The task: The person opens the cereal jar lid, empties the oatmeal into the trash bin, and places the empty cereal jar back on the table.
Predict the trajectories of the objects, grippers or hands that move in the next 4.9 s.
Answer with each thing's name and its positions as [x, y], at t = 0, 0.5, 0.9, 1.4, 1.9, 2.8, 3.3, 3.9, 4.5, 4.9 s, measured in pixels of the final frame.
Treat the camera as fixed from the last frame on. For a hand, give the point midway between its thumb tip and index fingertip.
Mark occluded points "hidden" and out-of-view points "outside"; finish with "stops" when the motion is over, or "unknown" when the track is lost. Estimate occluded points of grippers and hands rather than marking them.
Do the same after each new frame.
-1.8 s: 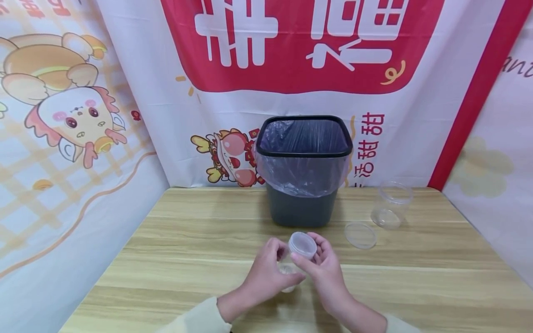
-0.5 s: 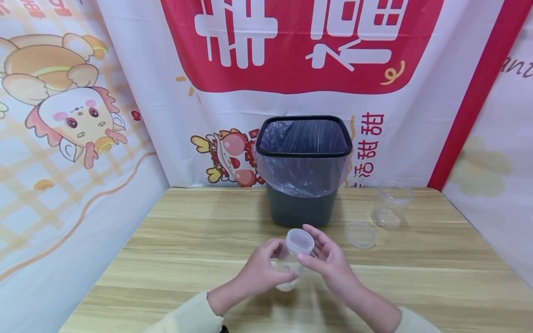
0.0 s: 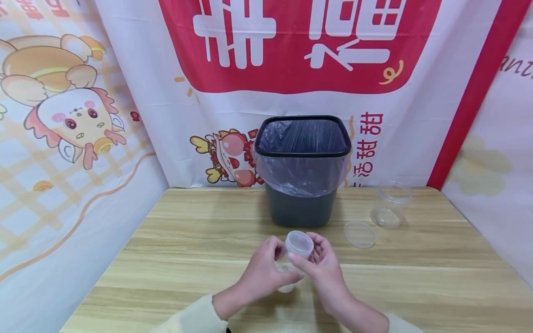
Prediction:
small translucent jar lid: [299, 243] [300, 246] [300, 242] [308, 235] [322, 227] [373, 214] [383, 221] [394, 232] [396, 237] [394, 240]
right hand: [294, 244] [294, 244] [295, 240] [303, 232] [316, 225] [364, 212] [373, 221] [387, 236] [392, 241] [392, 240]

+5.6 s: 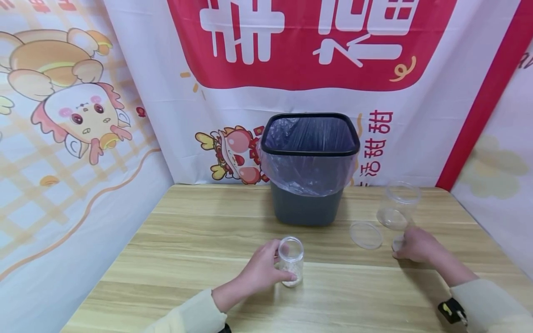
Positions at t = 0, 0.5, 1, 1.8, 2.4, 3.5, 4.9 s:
clear plastic cereal jar: [291, 262] [290, 263] [291, 262] [291, 262] [293, 255] [301, 257] [300, 257]
left hand: [288, 262] [289, 263] [289, 257] [289, 255] [287, 245] [290, 250] [290, 252]
right hand: [394, 249] [393, 248] [387, 240] [368, 249] [348, 244] [311, 254] [297, 257]

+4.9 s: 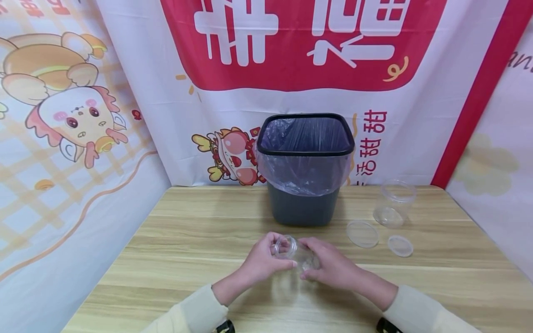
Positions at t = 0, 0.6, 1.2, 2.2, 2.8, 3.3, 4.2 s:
clear plastic cereal jar: [297, 256] [297, 256] [305, 253] [318, 248] [323, 245] [331, 236] [361, 182]
left hand: [287, 252] [288, 250] [279, 222] [279, 162] [279, 154] stops
right hand: [295, 257] [295, 257] [301, 255] [312, 253] [317, 250] [324, 241] [354, 194]

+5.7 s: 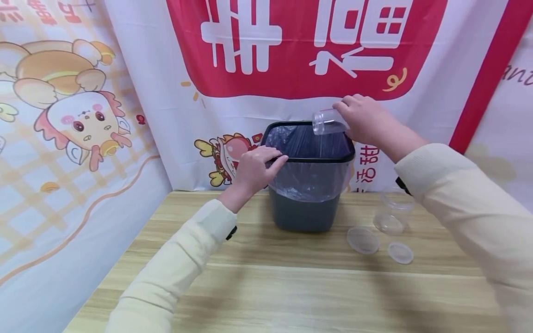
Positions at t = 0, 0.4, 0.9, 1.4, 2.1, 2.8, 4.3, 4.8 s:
clear plastic cereal jar: [335, 120] [333, 123] [332, 126] [330, 127] [329, 130] [327, 131] [319, 129] [316, 130]
right hand: [335, 123] [332, 126] [332, 127] [332, 127] [330, 128] [328, 128] [313, 128] [313, 133]

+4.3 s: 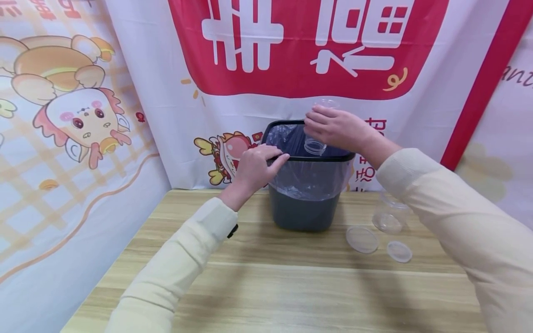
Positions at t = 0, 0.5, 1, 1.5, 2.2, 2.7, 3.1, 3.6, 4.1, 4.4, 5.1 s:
clear plastic cereal jar: [321, 128] [317, 129] [318, 132] [321, 124] [322, 117] [320, 126] [321, 127] [323, 121] [325, 115] [322, 127] [331, 118]
right hand: [315, 127] [314, 132] [316, 135] [316, 125] [317, 122] [318, 124] [318, 125] [319, 124] [320, 121] [319, 129] [325, 120]

